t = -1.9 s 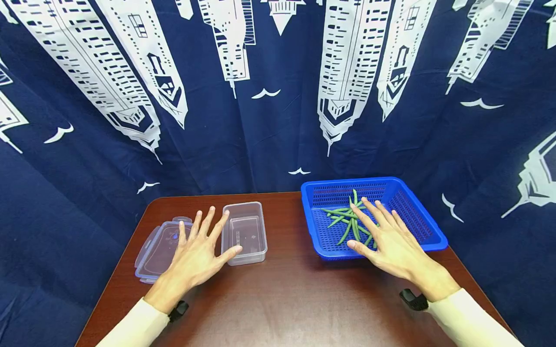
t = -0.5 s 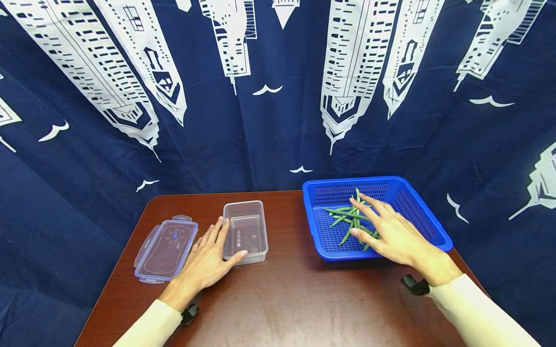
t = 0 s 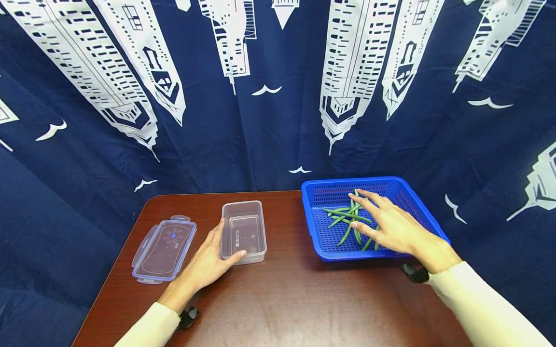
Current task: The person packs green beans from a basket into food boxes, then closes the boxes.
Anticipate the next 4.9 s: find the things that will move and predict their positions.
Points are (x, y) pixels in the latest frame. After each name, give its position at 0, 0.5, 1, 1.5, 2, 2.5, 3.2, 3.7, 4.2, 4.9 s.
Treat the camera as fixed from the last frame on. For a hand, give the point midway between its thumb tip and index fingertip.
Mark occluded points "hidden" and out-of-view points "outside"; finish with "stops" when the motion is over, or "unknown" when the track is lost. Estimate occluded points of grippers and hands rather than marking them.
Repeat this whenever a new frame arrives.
green bean: (346, 216) (346, 216) (346, 216) (346, 216) (344, 216) (345, 215) (345, 208) (337, 203) (316, 201) (279, 210)
right hand: (356, 210) (356, 207) (353, 210) (346, 214) (346, 216) (349, 215) (350, 208) (340, 203) (320, 201) (284, 210)

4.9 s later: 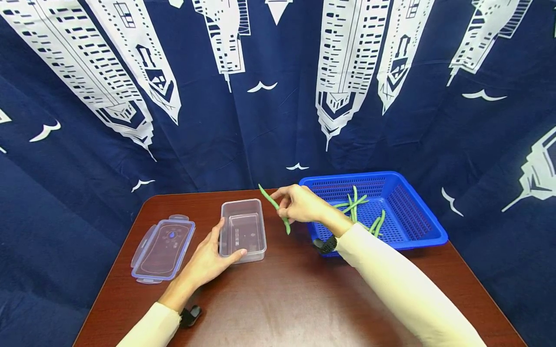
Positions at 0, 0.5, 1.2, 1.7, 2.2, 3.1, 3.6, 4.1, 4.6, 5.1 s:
green bean: (277, 207) (260, 214) (249, 226) (247, 232) (243, 241) stops
right hand: (282, 207) (263, 214) (252, 225) (251, 230) (254, 228) (279, 214) (302, 202) (323, 194) (346, 195) (350, 206)

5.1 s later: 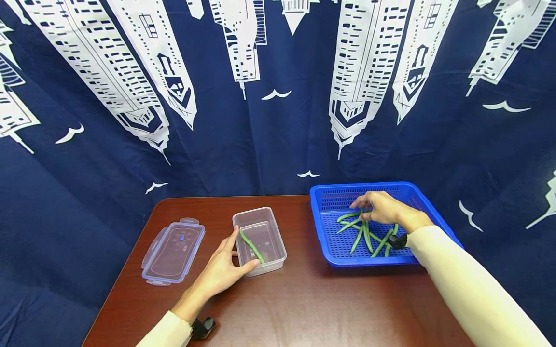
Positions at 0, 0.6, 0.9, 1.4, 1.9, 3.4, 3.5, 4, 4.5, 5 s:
green bean: (356, 220) (358, 221) (358, 222) (360, 221) (357, 215) (322, 210) (318, 210) (302, 211) (285, 216) (271, 223)
right hand: (362, 215) (362, 224) (363, 225) (365, 222) (360, 216) (320, 208) (316, 208) (299, 209) (283, 212) (271, 220)

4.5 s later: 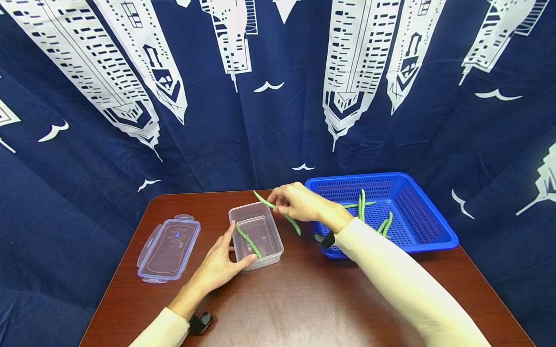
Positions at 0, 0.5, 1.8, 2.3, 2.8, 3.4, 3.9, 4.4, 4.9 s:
green bean: (281, 210) (267, 218) (257, 240) stops
right hand: (278, 207) (266, 215) (257, 224) (260, 223) (271, 214) (295, 207) (322, 202) (343, 201) (354, 205)

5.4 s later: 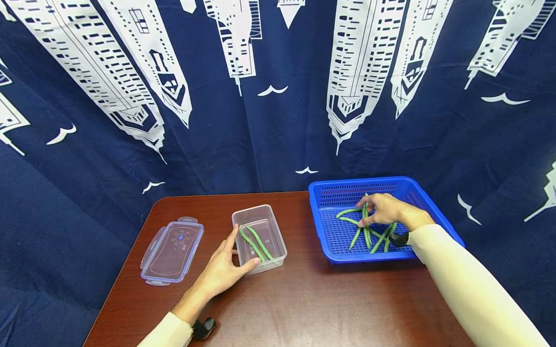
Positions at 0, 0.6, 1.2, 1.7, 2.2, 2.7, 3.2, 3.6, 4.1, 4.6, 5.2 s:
green bean: (365, 220) (364, 220) (367, 221) (367, 221) (367, 220) (368, 217) (368, 214) (363, 213) (351, 209) (343, 208) (325, 211)
right hand: (364, 217) (365, 222) (368, 222) (368, 221) (369, 219) (372, 214) (369, 210) (362, 208) (348, 203) (341, 203) (327, 206)

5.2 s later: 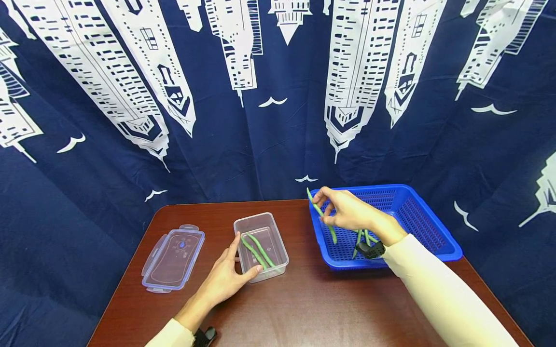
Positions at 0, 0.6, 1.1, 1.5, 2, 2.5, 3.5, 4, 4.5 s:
green bean: (323, 215) (304, 221) (288, 227) (278, 232) (273, 235) (269, 239) (267, 246) stops
right hand: (326, 211) (305, 217) (289, 222) (278, 226) (274, 230) (269, 235) (273, 229) (286, 222) (309, 215)

